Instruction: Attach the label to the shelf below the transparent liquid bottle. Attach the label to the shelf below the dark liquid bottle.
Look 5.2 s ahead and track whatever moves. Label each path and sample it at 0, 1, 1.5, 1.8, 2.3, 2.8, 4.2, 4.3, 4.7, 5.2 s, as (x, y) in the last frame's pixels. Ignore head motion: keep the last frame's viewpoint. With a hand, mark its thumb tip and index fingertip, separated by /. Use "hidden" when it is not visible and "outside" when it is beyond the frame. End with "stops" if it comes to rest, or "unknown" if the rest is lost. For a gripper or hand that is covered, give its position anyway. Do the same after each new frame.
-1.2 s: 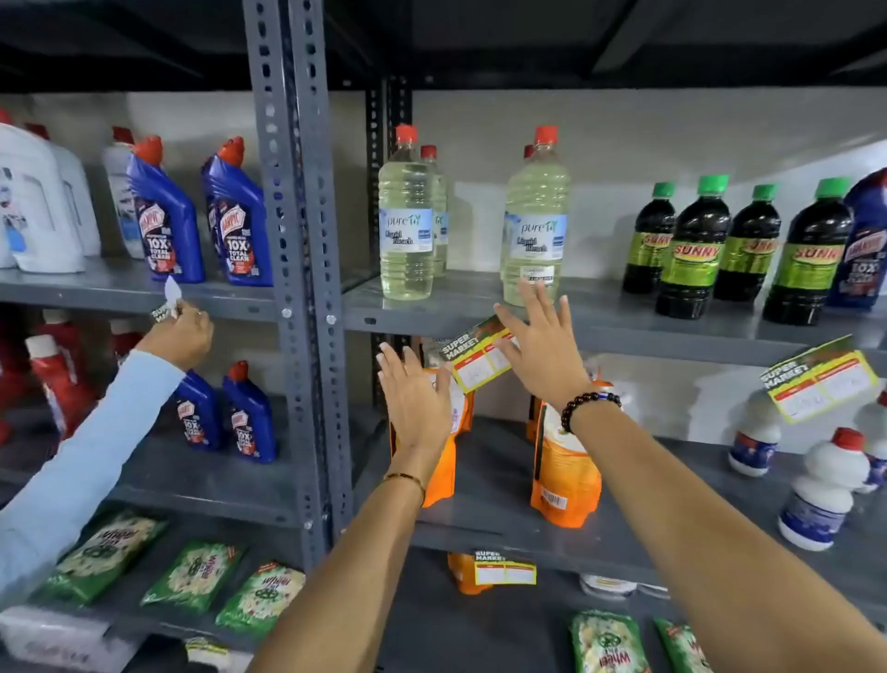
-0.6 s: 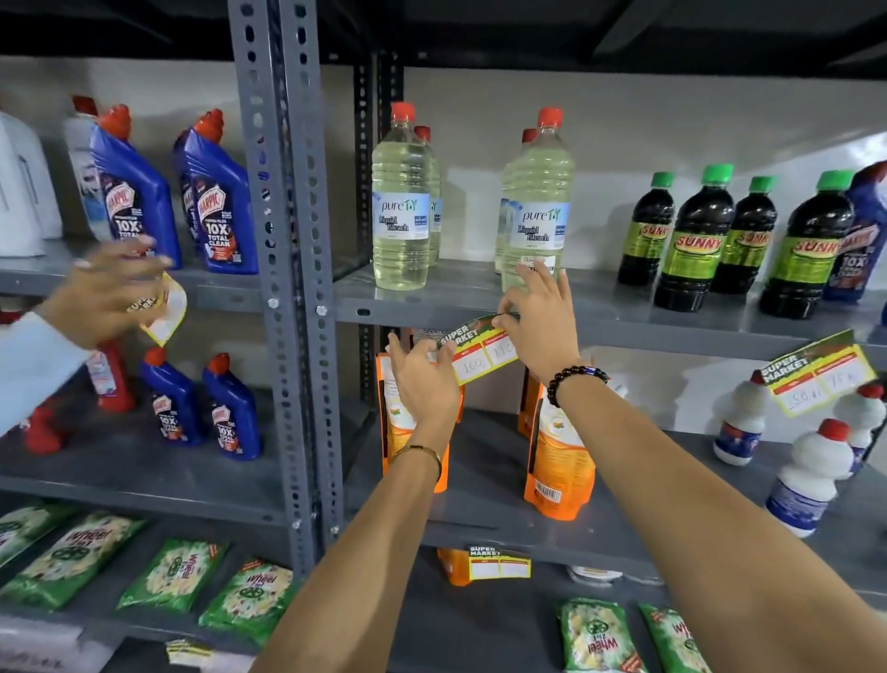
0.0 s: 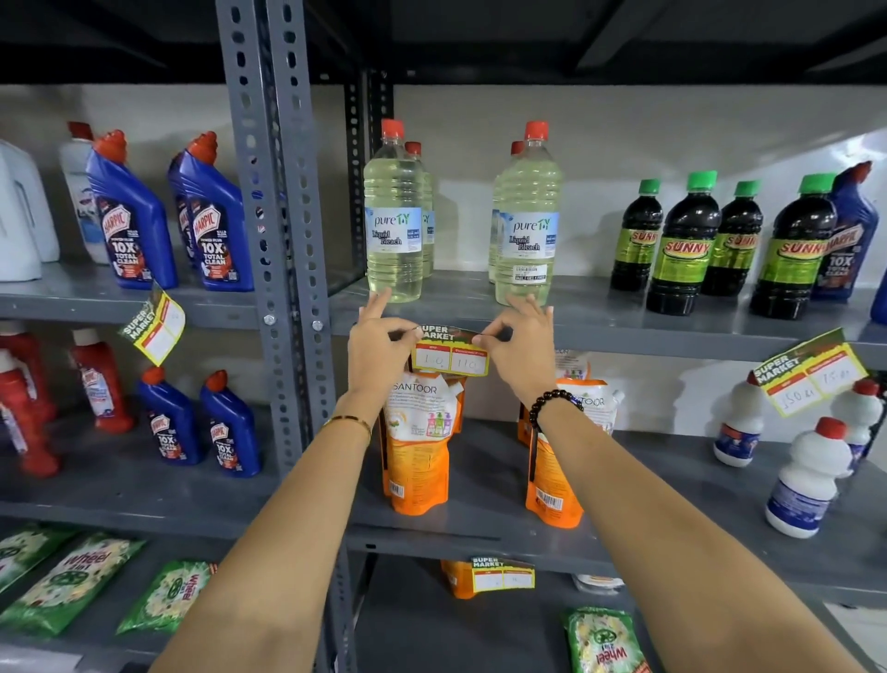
yellow supermarket price label: (811, 375) (811, 375) (811, 375) (811, 375) (811, 375) (808, 376) (791, 370) (788, 369) (777, 368) (776, 366)
left hand: (418, 329)/(420, 327) (445, 323)/(427, 306) (451, 322)/(427, 307) (589, 358)/(567, 331) (781, 385)/(749, 366) (754, 373)/(744, 370) (748, 333)/(755, 345) (749, 335)/(751, 344) (774, 340)/(753, 327) (771, 337)/(753, 330)
right hand: (476, 335)/(482, 339) (463, 319)/(472, 310) (480, 328)/(486, 303) (641, 352)/(644, 319) (860, 343)/(845, 310) (844, 328)/(823, 327) (829, 343)/(818, 346) (826, 342)/(818, 345) (796, 343)/(787, 325) (795, 342)/(785, 327)

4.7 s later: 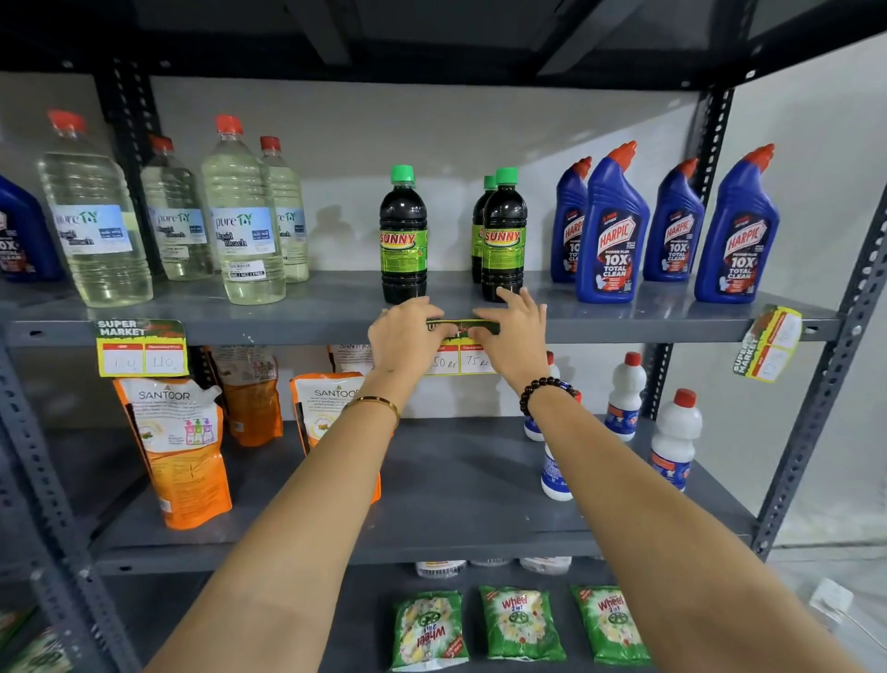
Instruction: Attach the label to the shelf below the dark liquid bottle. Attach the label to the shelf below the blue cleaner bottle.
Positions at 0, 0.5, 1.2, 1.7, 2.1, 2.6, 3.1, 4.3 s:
yellow supermarket price label: (766, 344) (766, 344) (766, 344) (766, 344) (770, 353) (746, 358) (715, 347) (705, 345)
left hand: (452, 322)/(442, 311) (452, 320)/(442, 314) (666, 369)/(644, 345) (751, 370)/(723, 366) (742, 361)/(736, 368) (719, 342)/(721, 349) (698, 324)/(692, 325) (699, 324)/(679, 309)
right hand: (477, 324)/(476, 307) (478, 323)/(476, 310) (704, 351)/(706, 314) (783, 319)/(768, 286) (772, 311)/(764, 300) (770, 335)/(775, 334) (746, 328)/(747, 327) (732, 319)/(734, 306)

